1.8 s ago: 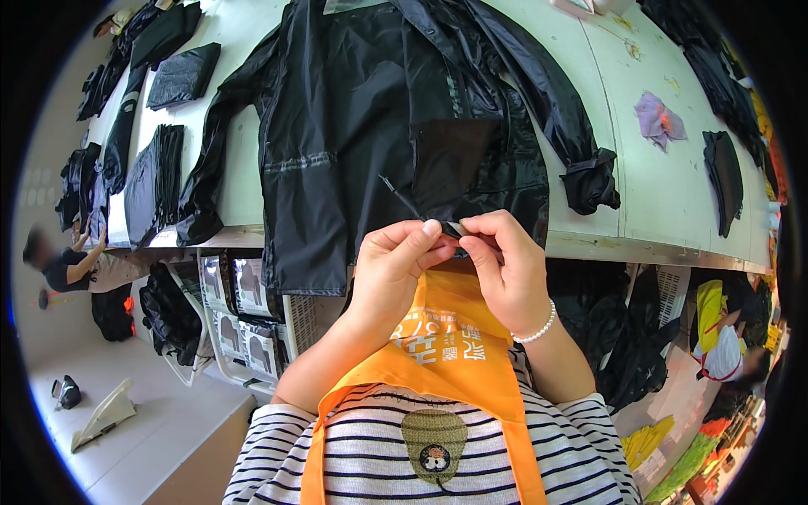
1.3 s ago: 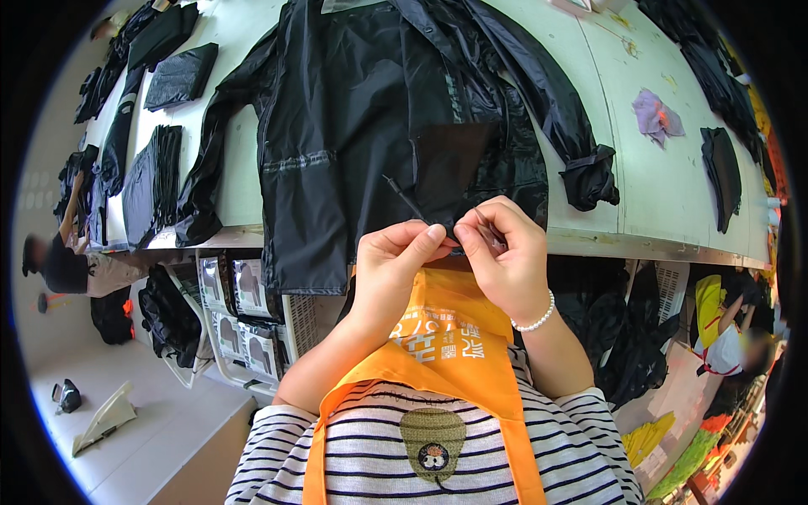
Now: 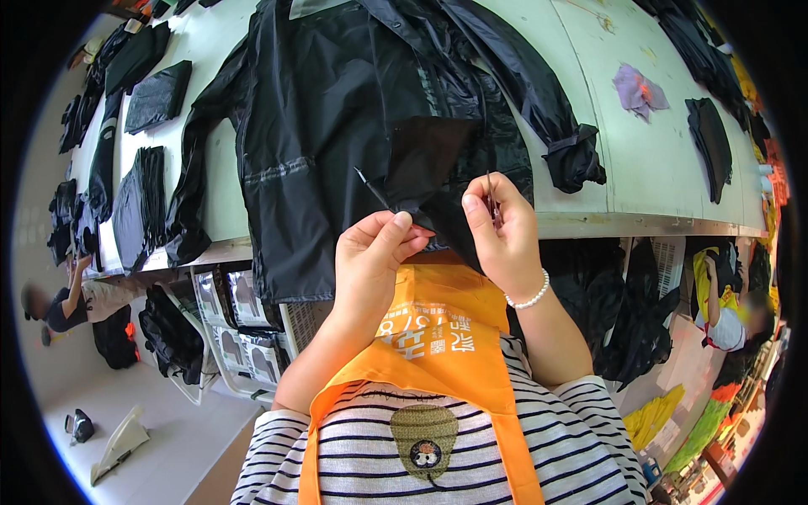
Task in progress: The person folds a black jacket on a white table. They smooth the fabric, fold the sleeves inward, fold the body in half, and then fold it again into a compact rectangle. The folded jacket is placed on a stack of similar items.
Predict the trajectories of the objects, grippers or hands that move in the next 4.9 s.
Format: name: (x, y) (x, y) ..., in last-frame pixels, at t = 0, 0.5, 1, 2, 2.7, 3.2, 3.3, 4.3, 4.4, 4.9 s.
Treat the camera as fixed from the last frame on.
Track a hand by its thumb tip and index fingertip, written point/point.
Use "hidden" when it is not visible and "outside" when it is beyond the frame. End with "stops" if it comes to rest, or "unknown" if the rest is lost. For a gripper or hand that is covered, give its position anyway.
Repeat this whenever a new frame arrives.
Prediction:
black jacket: (366, 136) (365, 137) (362, 137) (366, 133) (381, 138) (375, 110) (373, 112) (365, 120) (366, 121) (371, 124)
small thread snips: (492, 205) (450, 222) (475, 219) (526, 201) (506, 215) (477, 228) (477, 223) (494, 190) (499, 187) (520, 183)
left hand: (398, 217)/(405, 223) (404, 216)/(414, 224) (403, 219)/(412, 227) (332, 251)/(344, 235) (415, 257)/(424, 218) (421, 228)/(427, 184) (424, 230)/(434, 200) (432, 183)/(425, 183) (435, 185)/(428, 181) (435, 176)/(436, 181)
right hand: (466, 202)/(469, 205) (437, 230)/(444, 214) (442, 226)/(448, 214) (515, 199)/(502, 198) (500, 214)/(498, 195) (470, 229)/(470, 212) (476, 217)/(473, 204) (479, 188)/(482, 194) (484, 186)/(482, 192) (500, 182)/(501, 189)

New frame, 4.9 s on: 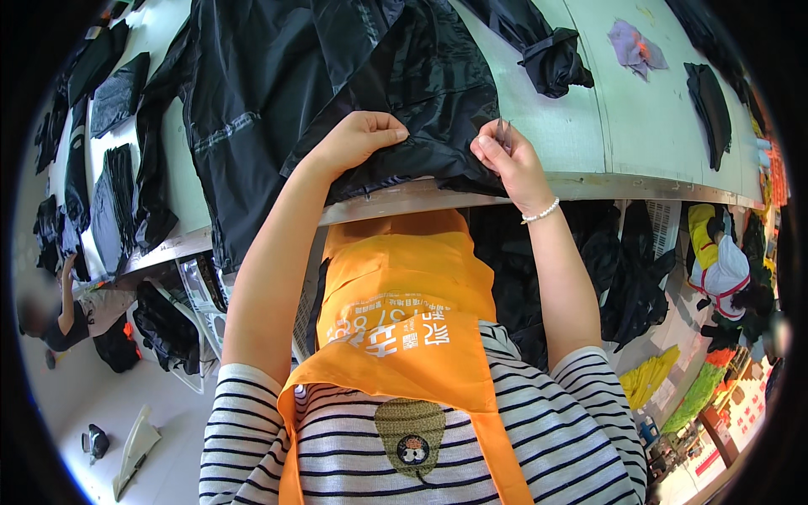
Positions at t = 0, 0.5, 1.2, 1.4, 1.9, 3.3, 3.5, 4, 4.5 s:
black jacket: (328, 83) (326, 84) (315, 81) (310, 81) (317, 80) (298, 80) (299, 83) (304, 86) (305, 78)
small thread snips: (504, 138) (512, 125) (466, 130) (456, 121) (384, 140) (381, 22) (377, 24) (374, 100) (372, 104)
left hand: (405, 134)/(408, 140) (395, 139)/(399, 130) (337, 122)/(339, 133) (333, 117)/(340, 128) (344, 118)/(351, 128) (359, 121)/(359, 111) (353, 110)/(353, 105) (343, 100)/(344, 97) (328, 114)/(328, 113)
right hand: (481, 137)/(482, 145) (485, 119)/(488, 120) (441, 137)/(445, 142) (426, 128)/(427, 121) (381, 139)/(381, 132) (353, 26)/(339, 35) (348, 23)/(349, 30) (371, 108)/(376, 98) (369, 109)/(371, 98)

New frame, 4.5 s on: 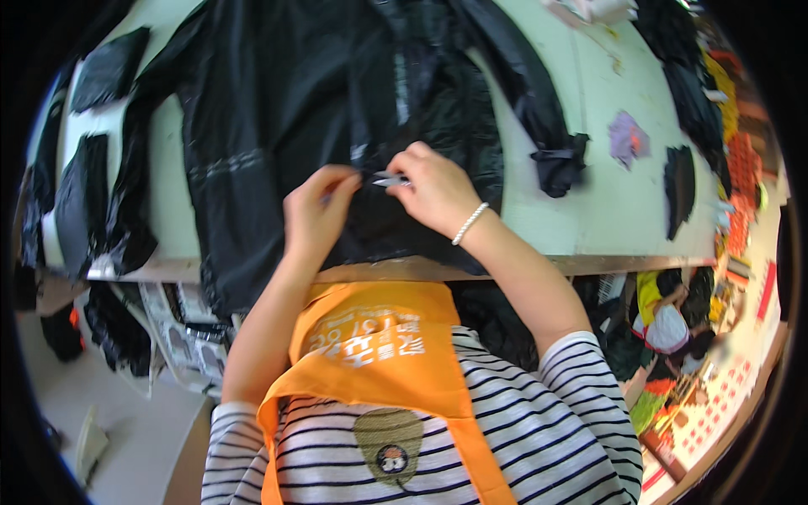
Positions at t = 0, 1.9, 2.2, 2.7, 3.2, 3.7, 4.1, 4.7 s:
black jacket: (335, 133) (452, 210) (456, 214) (385, 167) (378, 158) (384, 153) (385, 149) (375, 155)
small thread snips: (398, 181) (485, 282) (484, 281) (507, 247) (513, 248) (506, 240) (521, 233) (531, 217)
left hand: (352, 181)/(352, 177) (464, 226)/(460, 238) (468, 230)/(464, 243) (479, 244)/(479, 236) (489, 217)/(484, 218) (491, 211)/(487, 214) (464, 197)/(462, 203) (315, 327)/(306, 303)
right hand: (394, 185)/(398, 173) (480, 277)/(489, 269) (484, 269)/(493, 270) (496, 241)/(508, 235) (505, 257)/(518, 247) (500, 244)/(511, 240) (487, 238)/(486, 214) (515, 207)/(522, 212)

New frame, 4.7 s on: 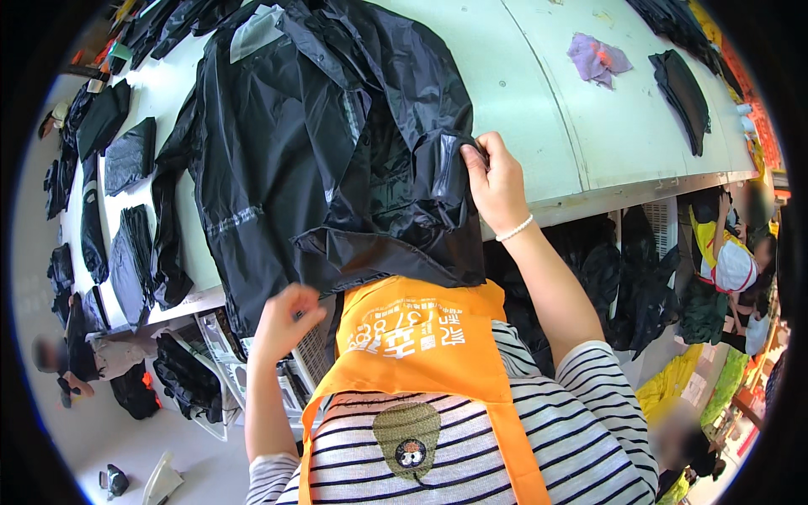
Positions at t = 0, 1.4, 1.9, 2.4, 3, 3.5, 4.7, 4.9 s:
black jacket: (313, 151) (367, 161) (352, 147) (372, 165) (329, 178) (329, 178) (358, 166) (378, 152)
small thread snips: (484, 153) (538, 198) hidden hidden hidden (487, 254) (473, 251) (429, 239)
left hand: (324, 320)/(314, 300) (431, 235)/(430, 228) (378, 199)/(382, 199) (399, 218)/(409, 208) (419, 238)/(426, 238) (437, 255)/(437, 254) (426, 252)/(424, 255) (426, 256)/(423, 257)
right hand: (460, 148)/(474, 152) (523, 189)/(535, 188) (474, 245)/(488, 233) (508, 236)/(519, 230) (515, 263)/(520, 260) (461, 252)/(464, 248) (445, 253)/(449, 245) (433, 253)/(443, 249)

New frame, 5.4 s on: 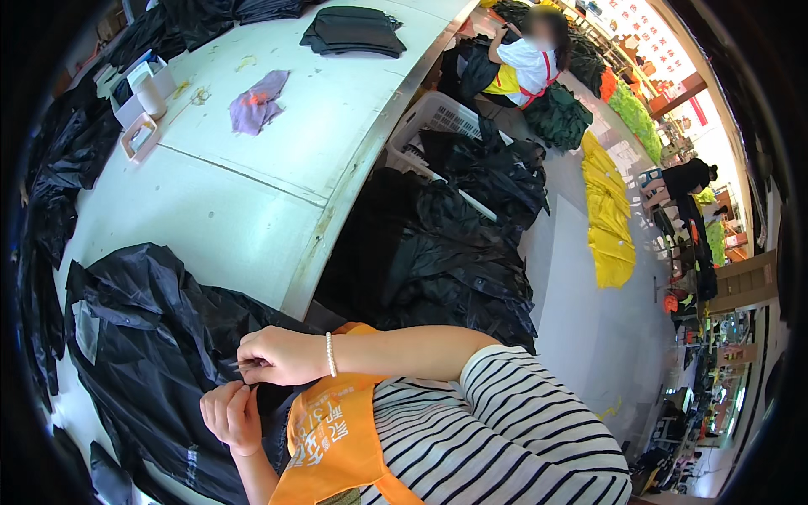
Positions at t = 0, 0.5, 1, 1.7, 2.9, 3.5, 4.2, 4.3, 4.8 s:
black jacket: (174, 369) (166, 400) (163, 399) (166, 399) (162, 397) (189, 363) (176, 414) (174, 430) (191, 439)
small thread snips: (250, 365) (248, 365) (240, 382) (243, 367) (230, 365) (287, 154) (293, 162) stops
left hand: (249, 386)/(245, 391) (242, 393)/(235, 395) (245, 400)/(235, 392) (242, 389)/(235, 396) (255, 393)/(246, 384) (273, 495)/(273, 503) outside/(266, 498) outside (298, 498)/(275, 490)
right hand: (250, 384)/(255, 376) (266, 364)/(260, 351) (258, 381)/(254, 371) (255, 376)/(256, 371) (255, 372)/(247, 351) (304, 162)/(296, 150) (258, 425)/(255, 413) (222, 366)/(227, 348) (284, 460)/(280, 450)

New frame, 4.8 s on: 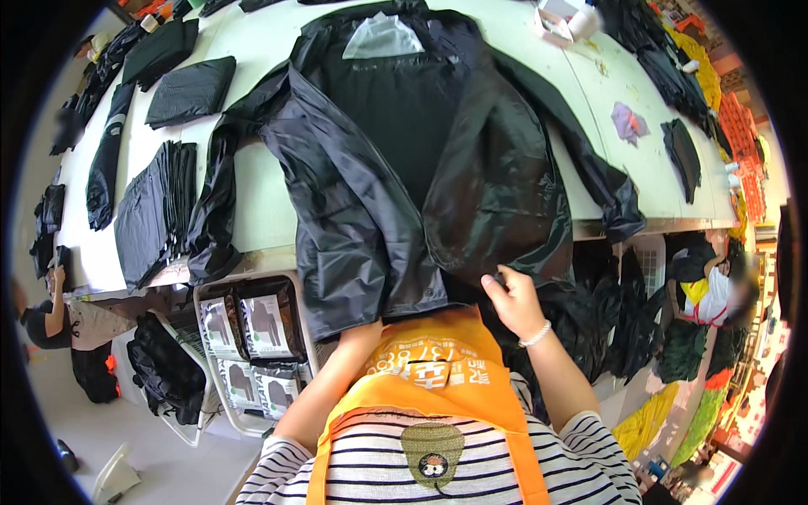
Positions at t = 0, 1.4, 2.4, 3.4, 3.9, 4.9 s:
black jacket: (410, 170) (403, 176) (387, 161) (374, 179) (389, 194) (386, 192)
left hand: (372, 312)/(363, 284) (394, 282)/(407, 283) (450, 277)/(449, 277) (383, 306)/(388, 304) (400, 308)/(399, 305) (395, 304)/(394, 304)
right hand: (493, 280)/(490, 272) (436, 266)/(440, 260) (461, 296)/(465, 293) (427, 303)/(423, 302) (416, 310)/(417, 310) (411, 306)/(412, 309)

